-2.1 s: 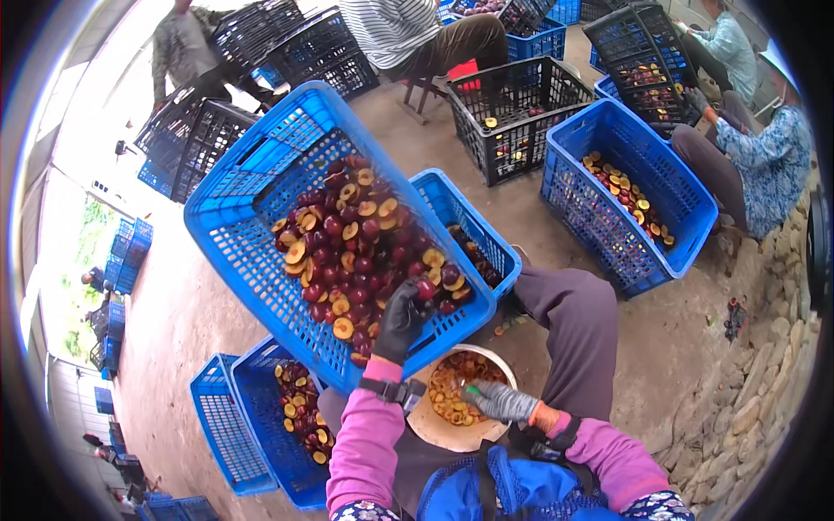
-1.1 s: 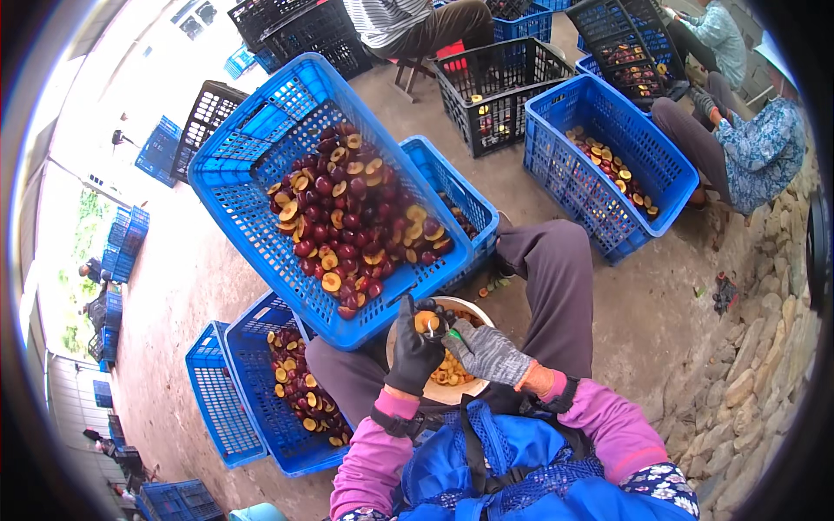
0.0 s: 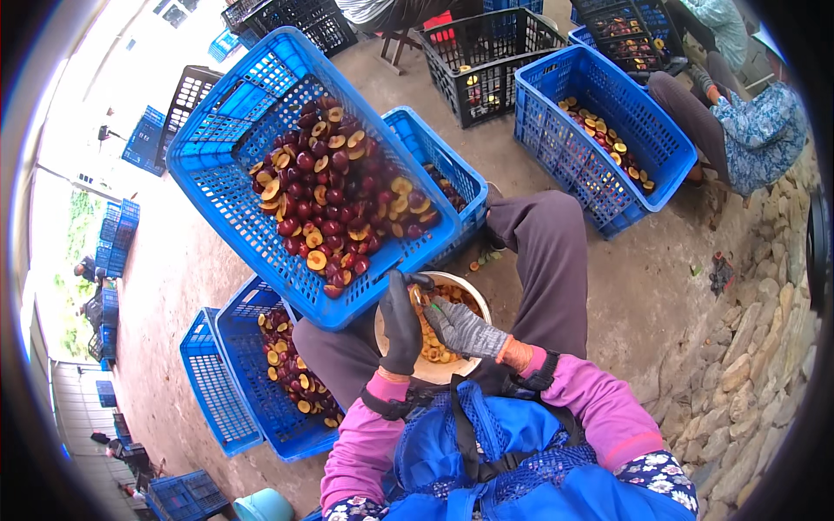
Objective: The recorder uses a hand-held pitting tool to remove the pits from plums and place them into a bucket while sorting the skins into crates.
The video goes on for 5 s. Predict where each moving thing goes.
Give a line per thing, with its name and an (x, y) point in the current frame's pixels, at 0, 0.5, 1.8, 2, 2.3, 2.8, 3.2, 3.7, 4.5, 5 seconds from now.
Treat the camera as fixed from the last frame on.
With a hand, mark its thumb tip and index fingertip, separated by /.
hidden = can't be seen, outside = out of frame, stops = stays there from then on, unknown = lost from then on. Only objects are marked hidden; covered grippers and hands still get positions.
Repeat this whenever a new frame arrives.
green-handled pitting tool: (425, 302) (430, 311) (421, 312) (422, 308) (427, 305) (419, 323) (432, 344) (430, 342) (446, 313) (431, 300)
red plum half: (417, 294) (412, 302) hidden hidden (419, 297) (362, 300) hidden hidden hidden hidden
red plum half: hidden hidden hidden hidden hidden hidden hidden hidden (387, 231) (409, 292)
left hand: (395, 278)/(423, 288) (381, 285)/(412, 280) (411, 266)/(429, 297) (412, 265)/(429, 295) (402, 260)/(429, 294) (332, 281)/(359, 278) (378, 235)/(373, 228) (408, 232)/(401, 231) (392, 230)/(397, 229) (419, 302)/(413, 279)
right hand: (430, 327)/(424, 313) (428, 328)/(421, 313) (430, 336)/(415, 318) (437, 343)/(419, 322) (443, 336)/(422, 327) (446, 346)/(426, 336) (429, 349)/(435, 345) (430, 347)/(443, 344) (442, 320)/(442, 314) (432, 316)/(425, 301)

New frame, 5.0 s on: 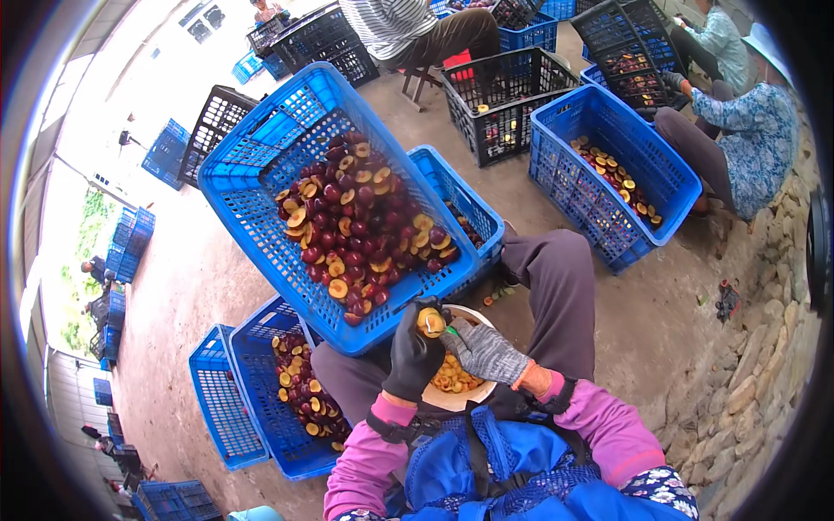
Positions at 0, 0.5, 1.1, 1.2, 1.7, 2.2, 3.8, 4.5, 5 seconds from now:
green-handled pitting tool: (450, 330) (448, 343) (448, 325) (449, 322) (456, 325) (445, 325) (453, 321) (458, 348) (457, 341)
red plum half: (430, 322) (435, 332) hidden hidden hidden (452, 304) hidden hidden hidden
red plum half: hidden hidden hidden hidden hidden hidden (413, 297) (449, 336) (453, 331)
left hand: (439, 331)/(435, 309) (451, 332)/(434, 312) (447, 289)/(460, 315) (445, 282)/(461, 312) (453, 277)/(466, 308) (417, 273)/(454, 292) (400, 284)/(414, 274) (436, 317)/(451, 320) (459, 313)/(460, 294)
right hand: (450, 345)/(443, 331) (448, 347)/(449, 340) (464, 346)/(447, 336) (460, 347)/(447, 334) (471, 349)/(453, 331) (467, 354)/(448, 341) (455, 335)/(450, 318) (457, 360)/(452, 344) (466, 363)/(454, 353)

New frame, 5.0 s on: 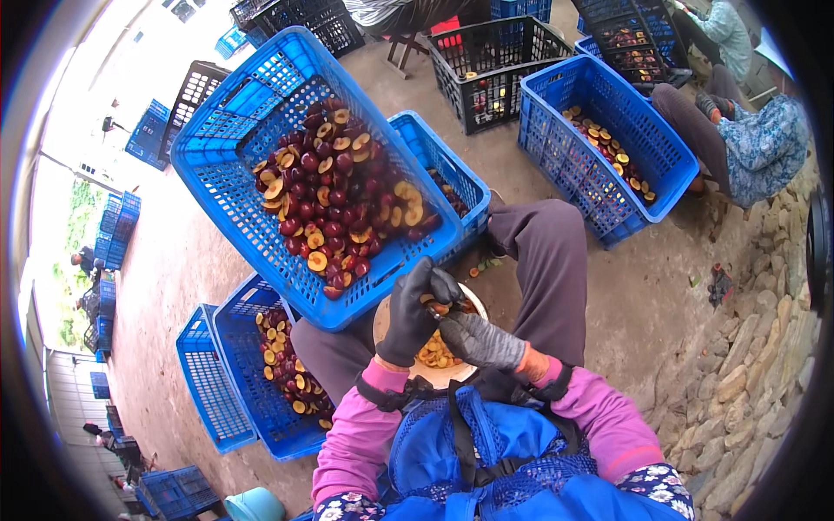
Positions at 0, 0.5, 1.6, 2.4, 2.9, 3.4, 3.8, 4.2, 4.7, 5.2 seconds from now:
green-handled pitting tool: (440, 315) (414, 335) (450, 274) (445, 301) (442, 294) (417, 325) (419, 351) (426, 342) (437, 289) (440, 313)
red plum half: (434, 306) (308, 317) hidden hidden hidden hidden hidden hidden hidden hidden
red plum half: hidden hidden (391, 241) (433, 290) (409, 283) (387, 277) hidden hidden hidden hidden
red plum half: hidden hidden hidden hidden hidden hidden hidden hidden (390, 256) (420, 303)
left hand: (441, 286)/(441, 265) (306, 301)/(309, 296) (404, 245)/(399, 218) (425, 269)/(444, 268) (447, 253)/(454, 281) (361, 267)/(385, 253) (308, 263)/(301, 257) (430, 209)/(418, 192) (403, 255)/(390, 236) (426, 297)/(401, 267)
right hand: (450, 338)/(437, 328) (443, 356)/(424, 342) (453, 299)/(449, 281) (443, 323)/(435, 306) (452, 320)/(440, 306) (438, 353)/(423, 338) (419, 355)/(428, 348) (425, 347)/(436, 344) (440, 308)/(430, 287) (435, 322)/(437, 312)

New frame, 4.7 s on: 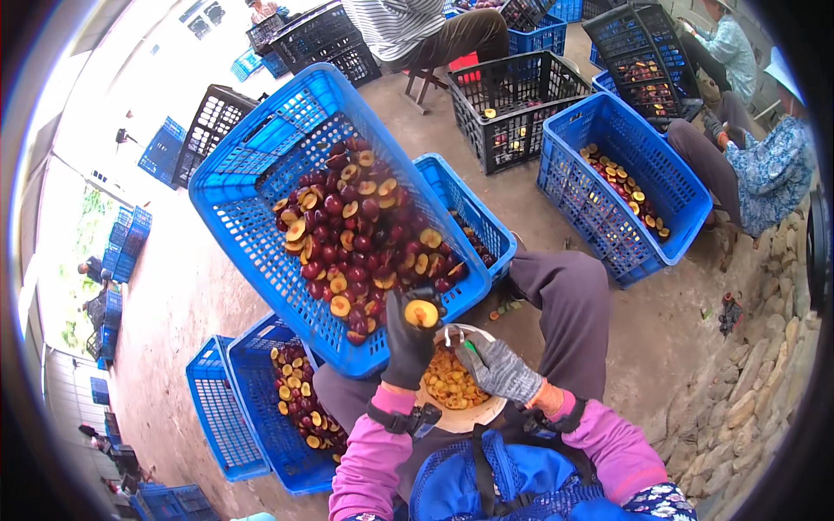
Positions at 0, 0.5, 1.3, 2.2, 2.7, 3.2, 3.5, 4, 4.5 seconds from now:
green-handled pitting tool: (465, 344) (468, 368) hidden (444, 404) (451, 396) (461, 357) (464, 368) (470, 378) (436, 384)
red plum half: (421, 314) (452, 361) hidden hidden hidden hidden hidden hidden hidden
red plum half: hidden hidden hidden hidden hidden (444, 347) (452, 363) (438, 355) (425, 347)
left hand: (433, 313)/(421, 294) (457, 354)/(434, 328) (463, 334)/(473, 361) (308, 339)/(298, 331) (440, 282)/(438, 274) (449, 349)/(444, 331) (451, 354)/(455, 345) (477, 338)/(481, 362) (399, 323)/(414, 332)
right hand: (468, 363)/(459, 342) (464, 377)/(465, 366) (472, 397)/(457, 385) (446, 409)/(454, 401) (454, 400)/(456, 396) (462, 374)/(461, 356) (461, 380)/(465, 367) (467, 394)/(454, 380) (470, 398)/(451, 388)

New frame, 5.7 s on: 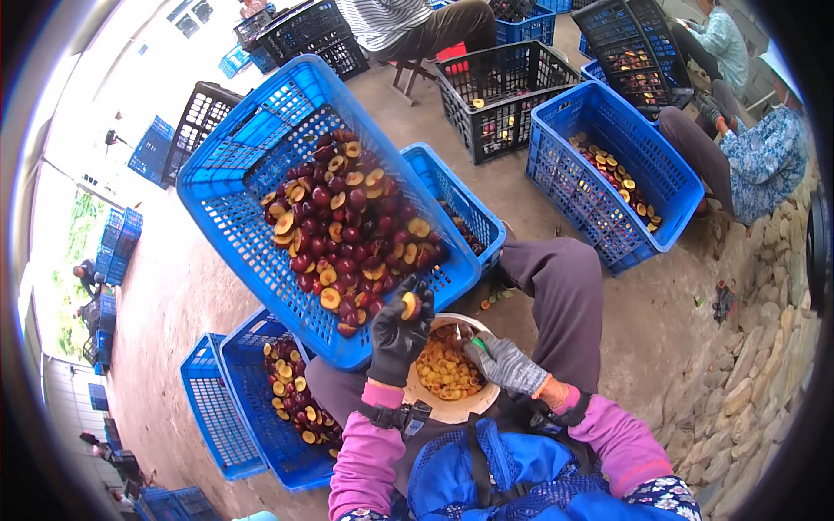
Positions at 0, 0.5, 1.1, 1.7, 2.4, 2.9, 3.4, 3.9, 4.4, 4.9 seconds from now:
green-handled pitting tool: (473, 340) (461, 356) (467, 360) (455, 359) (439, 358) (443, 387) (448, 384) (447, 338) (456, 357) (459, 359)
red plum half: (410, 306) (447, 350) (462, 356) (454, 347) (445, 336) hidden hidden hidden hidden hidden
red plum half: hidden hidden hidden hidden hidden hidden (355, 242) (420, 332) (439, 351) (447, 351)
left hand: (394, 297)/(411, 283) (457, 354)/(439, 327) (445, 320)/(470, 345) (457, 325)/(464, 347) (391, 307)/(435, 324) (327, 276)/(314, 264) (358, 244)/(352, 233) (432, 337)/(418, 312) (453, 355)/(414, 320) (440, 338)/(443, 325)
right hand: (470, 355)/(471, 344) (462, 367)/(466, 357) (470, 381)/(461, 364) (463, 380)/(449, 368) (478, 385)/(455, 378) (443, 394)/(451, 384) (446, 387)/(452, 384) (447, 350)/(445, 328) (456, 372)/(454, 358) (459, 371)/(453, 361)

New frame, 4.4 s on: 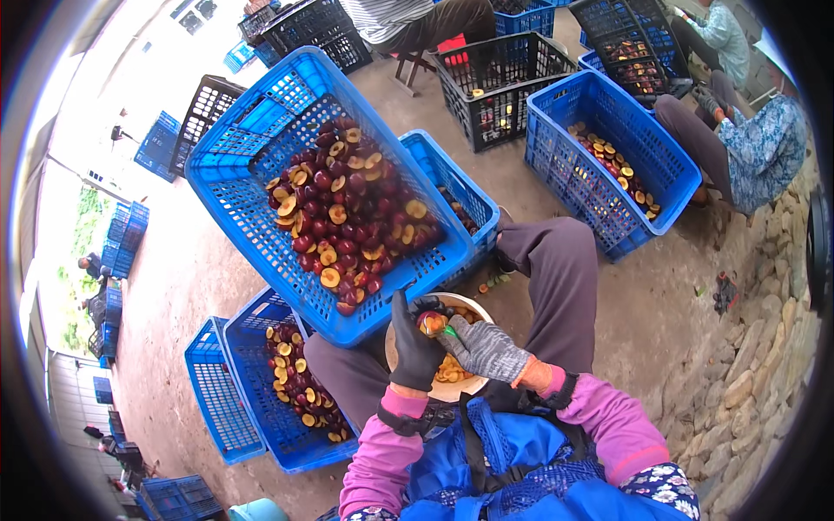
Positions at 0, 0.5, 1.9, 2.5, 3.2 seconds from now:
green-handled pitting tool: (448, 330) (452, 332) (442, 357) (446, 360) (440, 310)
red plum half: (431, 323) (438, 321) (359, 320) hidden hidden
red plum half: hidden hidden hidden (343, 215) (399, 295)
left hand: (446, 328)/(408, 292) (431, 308)/(435, 297) (346, 292)/(361, 302) (354, 215)/(334, 209) (410, 298)/(403, 277)
right hand: (448, 344)/(446, 331) (452, 344)/(445, 335) (444, 365)/(451, 358) (443, 364)/(454, 360) (447, 332)/(445, 317)

